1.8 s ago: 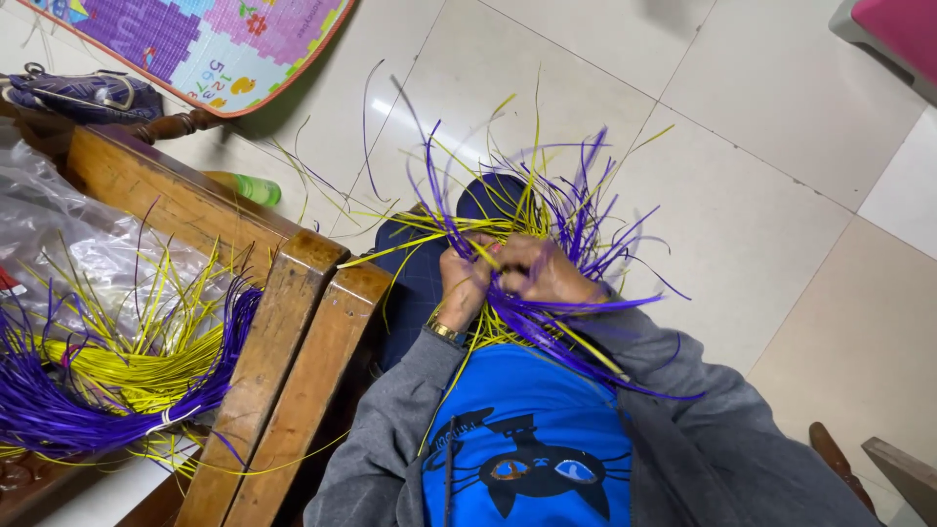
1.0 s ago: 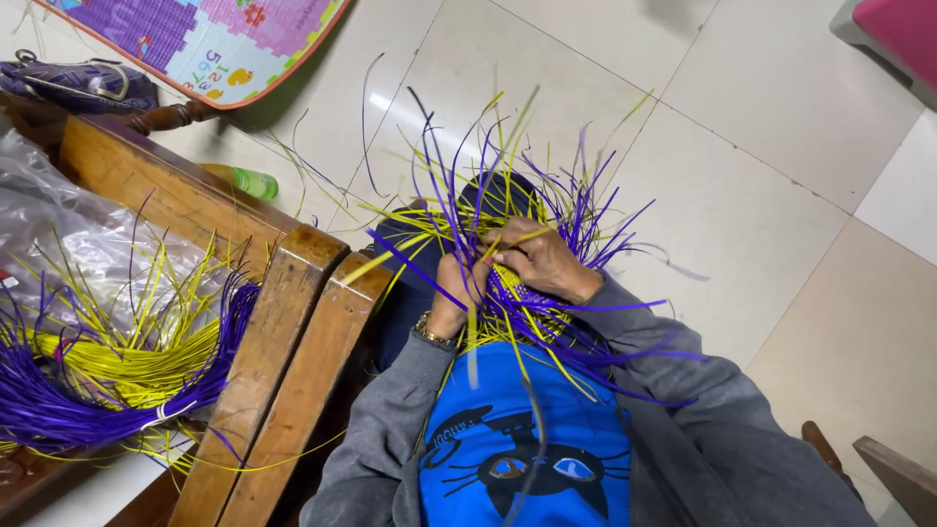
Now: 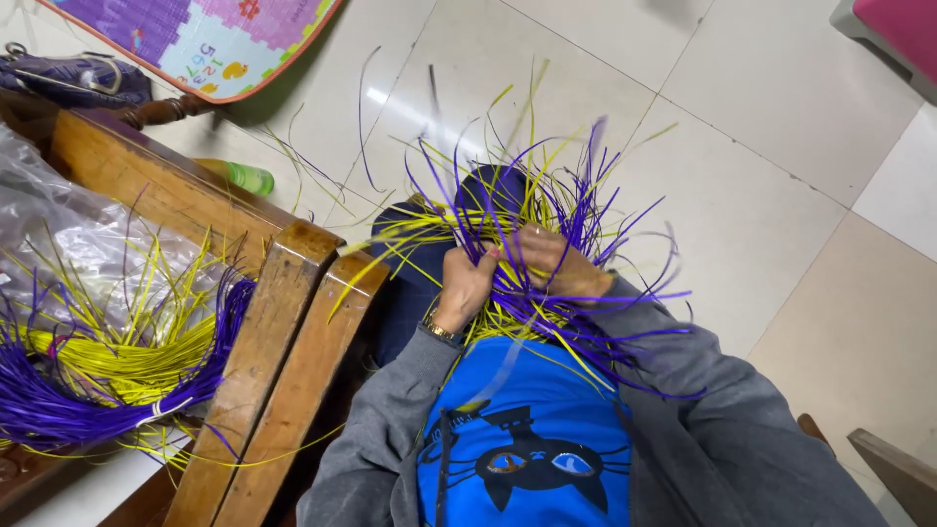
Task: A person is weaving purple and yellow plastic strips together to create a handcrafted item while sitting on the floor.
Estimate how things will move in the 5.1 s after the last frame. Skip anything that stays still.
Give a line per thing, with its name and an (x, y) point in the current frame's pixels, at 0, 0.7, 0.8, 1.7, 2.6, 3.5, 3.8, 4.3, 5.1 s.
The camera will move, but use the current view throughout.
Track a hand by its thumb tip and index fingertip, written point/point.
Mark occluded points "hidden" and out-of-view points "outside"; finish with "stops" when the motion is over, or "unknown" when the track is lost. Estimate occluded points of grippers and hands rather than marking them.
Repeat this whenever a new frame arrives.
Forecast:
purple and yellow woven piece: (521, 261) (523, 253) (520, 252) (492, 232) (524, 266) stops
left hand: (493, 253)/(500, 257) (495, 238)/(496, 234) (489, 238)/(490, 235) (467, 217)/(460, 225) (497, 254)/(496, 257) (487, 244)/(490, 249) (490, 243)/(493, 253) (484, 241)/(484, 254) (495, 239)/(483, 249)
right hand: (511, 259)/(505, 260) (492, 235)/(492, 230) (495, 236)/(496, 240) (470, 212)/(464, 211) (503, 258)/(501, 260) (501, 238)/(489, 236) (496, 239)/(479, 225) (513, 255)/(511, 258) (555, 283)/(532, 292)

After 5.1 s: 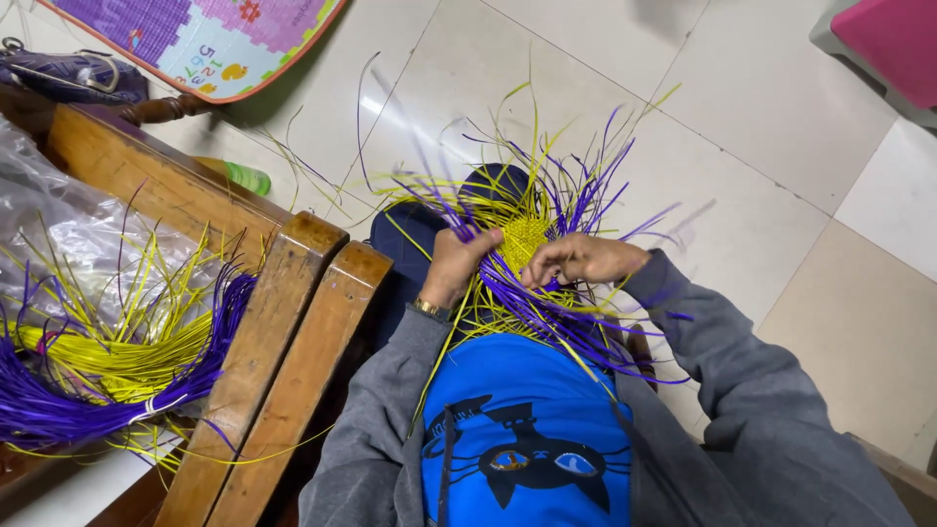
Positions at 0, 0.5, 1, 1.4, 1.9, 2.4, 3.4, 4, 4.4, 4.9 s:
left hand: (499, 231)/(487, 242) (474, 244)/(477, 265) (480, 258)/(489, 267) (475, 260)/(485, 265) (479, 261)/(487, 267) (482, 265)/(489, 266) (478, 252)/(484, 252) (483, 254)/(491, 254) (486, 257)/(496, 257) (482, 257)/(487, 251)
right hand: (561, 273)/(538, 282) (515, 213)/(498, 230) (498, 246)/(501, 249) (485, 258)/(477, 248) (485, 265)/(489, 261) (482, 254)/(474, 248) (490, 269)/(490, 257) (486, 247)/(485, 235) (503, 285)/(489, 257) (486, 253)/(489, 252)

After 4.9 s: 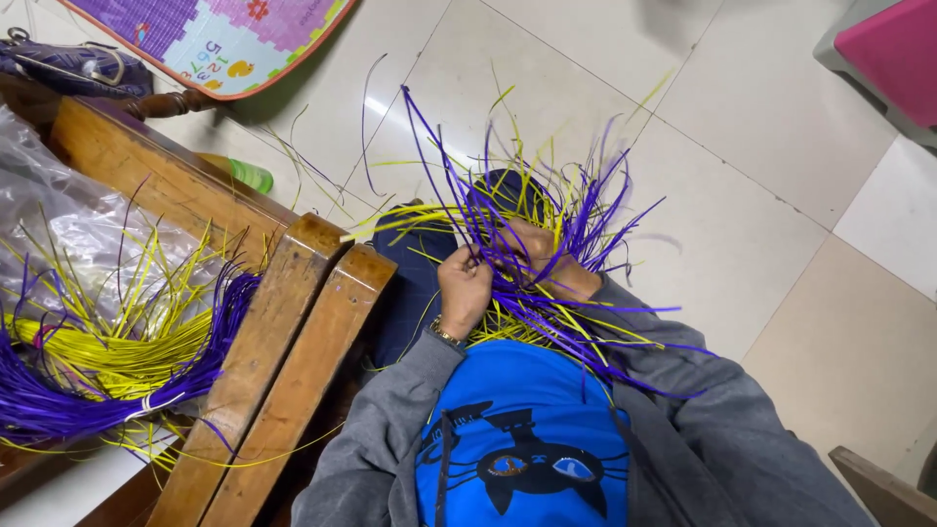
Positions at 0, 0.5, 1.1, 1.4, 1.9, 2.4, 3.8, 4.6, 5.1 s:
purple and yellow woven piece: (527, 266) (530, 265) (524, 273) (523, 270) (528, 272) (529, 264) (539, 266) (551, 260) (538, 264)
left hand: (488, 262)/(493, 256) (500, 273)/(500, 267) (495, 258)/(494, 263) (493, 262)/(498, 264) (494, 263)/(501, 269) (489, 246)/(494, 269) (514, 247)/(514, 267) (522, 250)/(515, 255) (510, 244)/(501, 253)
right hand: (493, 259)/(496, 257) (492, 258)/(487, 248) (515, 249)/(495, 245) (513, 276)/(504, 282) (500, 254)/(497, 254) (658, 348)/(559, 338) (518, 279)/(515, 284) (660, 350)/(573, 325) (527, 240)/(520, 238)

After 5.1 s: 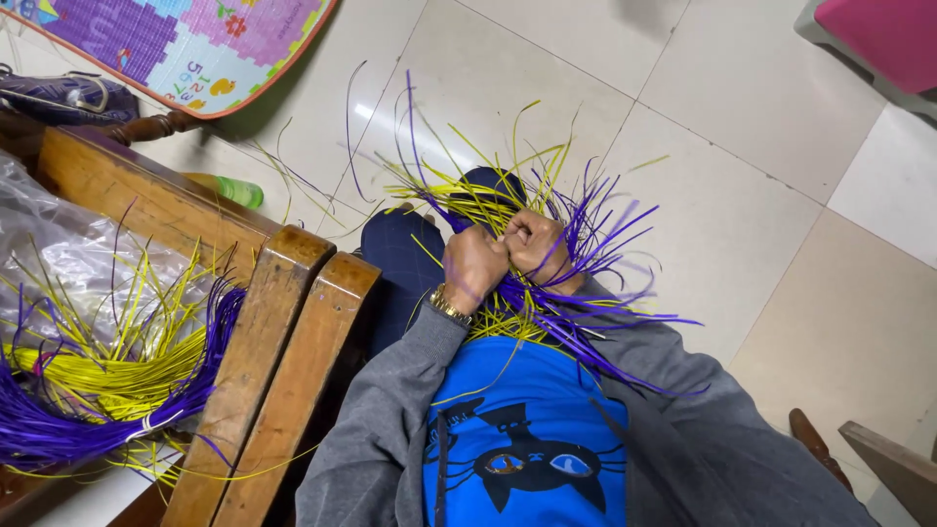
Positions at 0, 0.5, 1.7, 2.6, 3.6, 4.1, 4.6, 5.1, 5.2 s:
left hand: (497, 242)/(489, 252) (428, 310)/(427, 309) (485, 260)/(488, 259) (485, 268)/(485, 284) (484, 264)/(493, 268) (483, 267)/(487, 262) (487, 260)/(490, 266) (483, 261)/(488, 262) (487, 263)/(495, 268)
right hand: (514, 237)/(507, 236) (508, 226)/(516, 233) (493, 273)/(492, 274) (491, 269)/(500, 268) (494, 270)/(493, 265) (487, 252)/(494, 252) (487, 248)/(494, 253) (507, 276)/(500, 269) (500, 271)/(504, 267)

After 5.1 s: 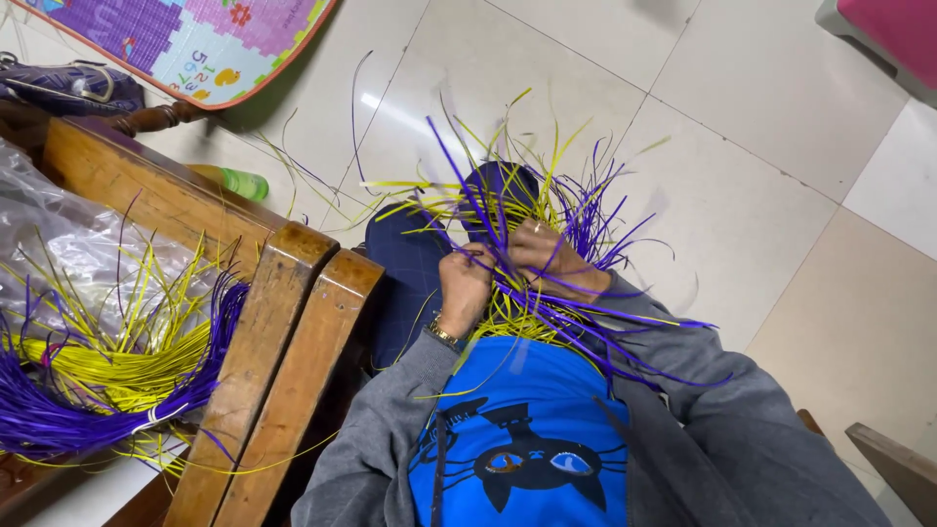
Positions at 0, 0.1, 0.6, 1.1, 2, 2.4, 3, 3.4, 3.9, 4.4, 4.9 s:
left hand: (488, 258)/(493, 259) (492, 259)/(501, 265) (485, 260)/(492, 258) (485, 262)/(488, 267) (490, 268)/(495, 268) (483, 261)/(489, 262) (497, 248)/(496, 251) (479, 235)/(476, 254) (487, 242)/(480, 261) (443, 218)/(443, 214) (474, 248)/(479, 249)
right hand: (512, 275)/(506, 267) (506, 269)/(510, 265) (499, 256)/(500, 256) (492, 251)/(485, 244) (492, 264)/(483, 256) (500, 254)/(489, 255) (493, 260)/(504, 238) (509, 310)/(509, 283) (502, 308)/(493, 283) (503, 332)/(497, 289) (507, 327)/(502, 282)

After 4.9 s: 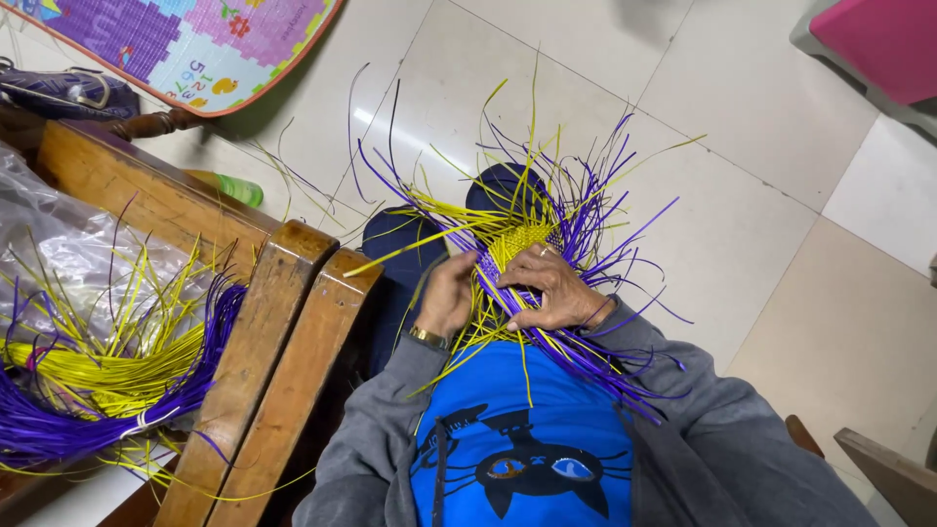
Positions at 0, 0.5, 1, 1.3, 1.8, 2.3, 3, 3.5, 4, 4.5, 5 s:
purple and yellow woven piece: (515, 261) (519, 266) (516, 269) (509, 269) (490, 269) (494, 264) (469, 306) stops
bundle of purple strips: (101, 430) (101, 430) (101, 430) (101, 430) (101, 430) (101, 430) (101, 430) (140, 438) (96, 442) (209, 449) (210, 447)
left hand: (470, 253)/(476, 254) (491, 268)/(491, 269) (492, 268)/(489, 268) (488, 270)/(487, 269) (470, 265)/(471, 265) (467, 266)/(468, 268) (421, 384)/(405, 348) (201, 392)/(203, 394) (129, 440)/(133, 393) (276, 426)/(266, 404) (275, 429)/(266, 407)
right hand: (503, 328)/(498, 285) (492, 307)/(501, 238) (490, 304)/(490, 250) (485, 310)/(484, 254) (456, 209)/(455, 199) (542, 327)/(545, 319) (614, 266)/(602, 241) (604, 245)/(597, 222) (550, 275)/(545, 260) (438, 345)/(404, 299) (413, 310)/(387, 284)

